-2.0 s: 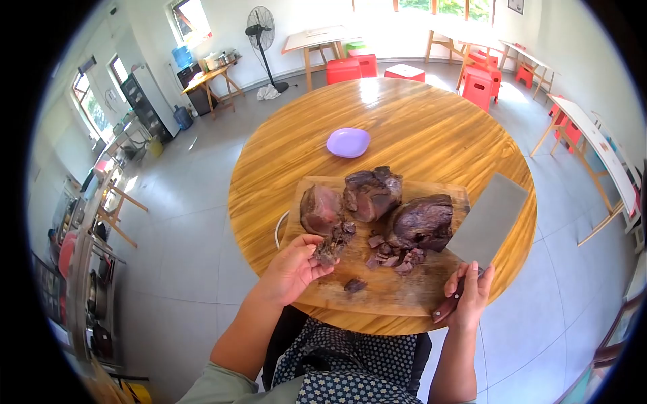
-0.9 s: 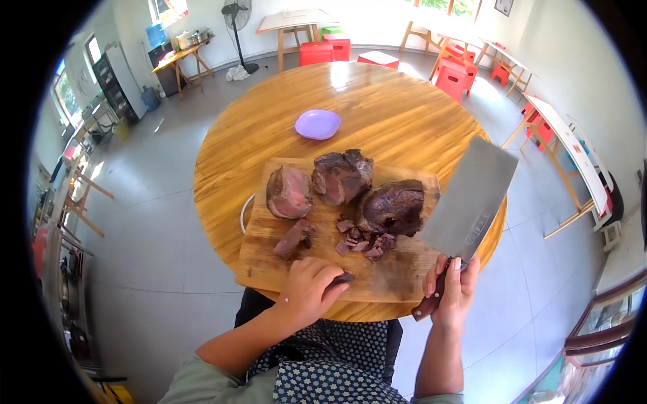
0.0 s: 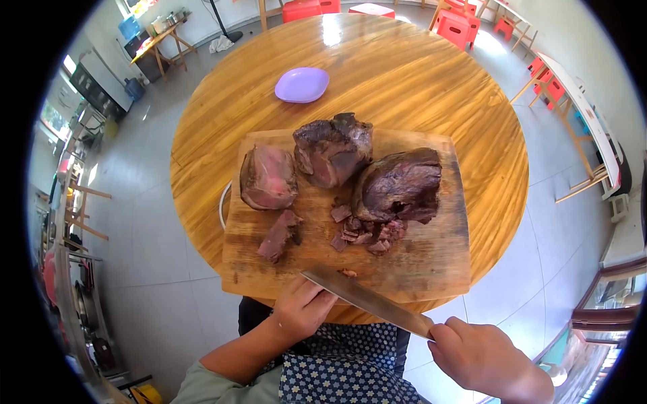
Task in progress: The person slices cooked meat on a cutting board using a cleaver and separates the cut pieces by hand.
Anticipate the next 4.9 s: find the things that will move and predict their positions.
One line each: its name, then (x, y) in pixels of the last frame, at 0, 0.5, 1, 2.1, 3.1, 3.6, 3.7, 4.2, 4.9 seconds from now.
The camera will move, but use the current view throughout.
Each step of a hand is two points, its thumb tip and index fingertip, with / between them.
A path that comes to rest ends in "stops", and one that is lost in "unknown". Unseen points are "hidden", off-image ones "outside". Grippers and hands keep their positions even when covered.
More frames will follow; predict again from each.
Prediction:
steel cleaver with wooden handle: (376, 305) (373, 297) (359, 267) (370, 295) (442, 206) stops
small curled meat slice: (348, 274) (348, 274) (348, 274) (348, 274) (348, 274) (348, 274) (348, 274) (348, 274) (365, 259)
left hand: (335, 293)/(340, 285) (333, 294)/(338, 285) (340, 290)/(342, 283) (334, 292)/(338, 282) (338, 265)/(340, 253) (337, 268)/(333, 264) (333, 282)/(331, 279) outside (359, 266)/(361, 255)
right hand: (431, 351)/(435, 338) (449, 341)/(445, 322) (415, 309)/(425, 301) (433, 338)/(438, 329) (448, 261)/(440, 245) (448, 265)/(439, 259) (447, 265)/(439, 259) (451, 263)/(442, 252) (449, 266)/(440, 266)

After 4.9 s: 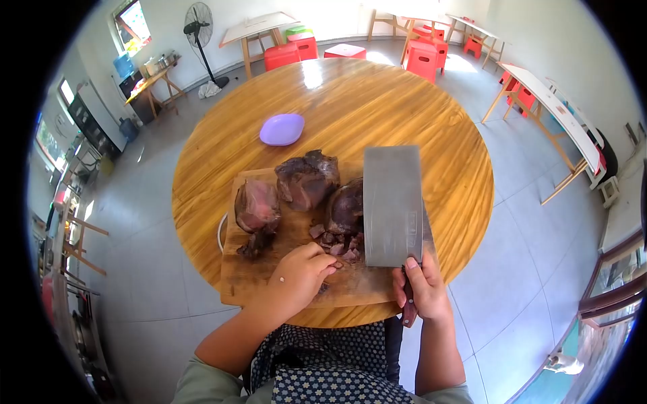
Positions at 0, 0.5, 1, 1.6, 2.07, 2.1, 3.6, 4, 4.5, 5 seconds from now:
long strip of cooked meat: (257, 243) (257, 243) (257, 243) (257, 243) (257, 243) (257, 243) (257, 254) (256, 258) (268, 265) (265, 275)
small dark chunk of meat: (321, 288) (320, 288) (318, 287) (317, 297) (327, 271) stops
small curled meat slice: (339, 265) (341, 269) (353, 273) stops
left hand: (333, 269)/(334, 260) (338, 271)/(335, 266) (314, 290)/(302, 277) (320, 301)/(304, 289) (322, 286)/(311, 267) (320, 286)/(308, 268) (265, 265)/(252, 256) (243, 267)/(245, 257) (267, 283)/(258, 273) (275, 296)/(266, 278)
right hand: (408, 260)/(402, 262) (409, 260)/(401, 261) (411, 260)/(403, 256) (412, 258)/(403, 243) stops

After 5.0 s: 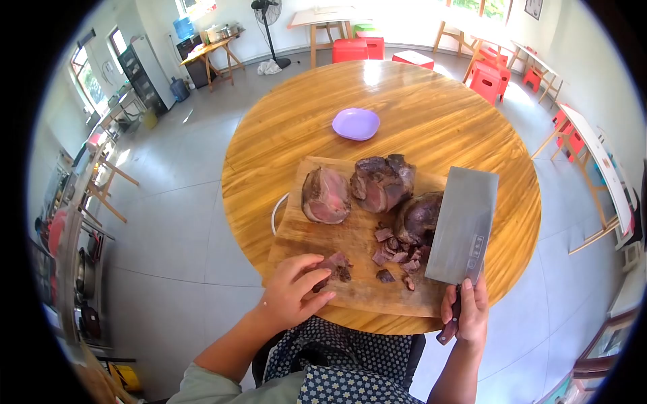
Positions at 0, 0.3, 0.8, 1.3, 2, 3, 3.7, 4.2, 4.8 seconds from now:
steel cleaver with wooden handle: (461, 235) (452, 247) (357, 286) (355, 284) (356, 287) (347, 273) (352, 278) (342, 266) (351, 258)
right hand: (468, 280)/(463, 262) (459, 299)/(458, 279) (395, 341)/(401, 327) (392, 339)/(397, 325) (395, 342)/(398, 327) (390, 321)/(395, 313) (401, 320)/(408, 314) (393, 312)/(393, 304) (388, 309)/(403, 303)

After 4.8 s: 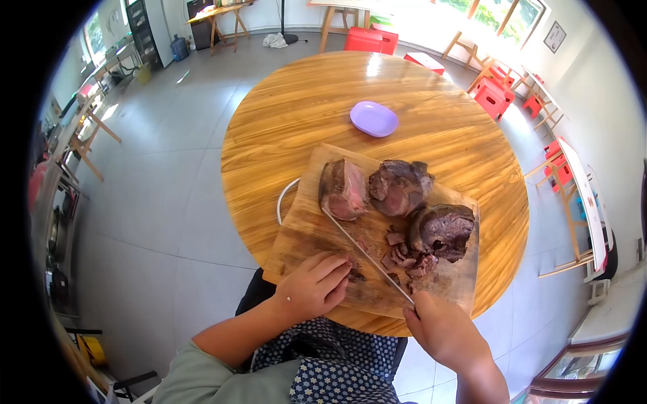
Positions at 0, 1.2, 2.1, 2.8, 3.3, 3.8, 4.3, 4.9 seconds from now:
steel cleaver with wooden handle: (372, 262) (345, 261) (390, 254) (387, 263) (427, 258) (432, 258) (423, 261) (368, 280)
long strip of cooked meat: (350, 270) hidden (350, 272) (354, 273) (363, 275) (363, 275) (363, 275) (346, 279)
left hand: (342, 281)/(351, 266) (340, 281)/(343, 265) (347, 284)/(349, 263) (346, 276)/(352, 263) (358, 255)/(361, 251) (388, 305)/(390, 300) (368, 319)/(374, 290) (347, 283)/(350, 269)
right hand: (405, 316)/(420, 311) (389, 305)/(401, 299) (413, 308)/(427, 304) (412, 320)/(423, 314) (435, 318)/(447, 315) (437, 319)/(445, 315) (435, 318)/(442, 319) (401, 333)/(414, 327)

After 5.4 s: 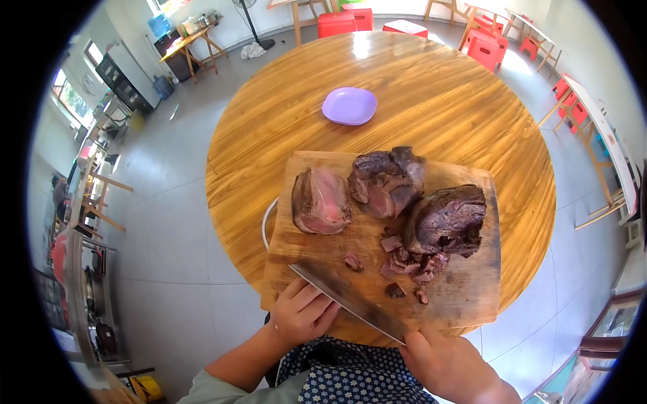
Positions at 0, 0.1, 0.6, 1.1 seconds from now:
steel cleaver with wooden handle: (352, 304) (352, 304) (352, 302) (366, 307)
right hand: (407, 352)/(414, 347) (406, 351)/(414, 346) (406, 351)/(414, 345) (423, 358)/(429, 345)

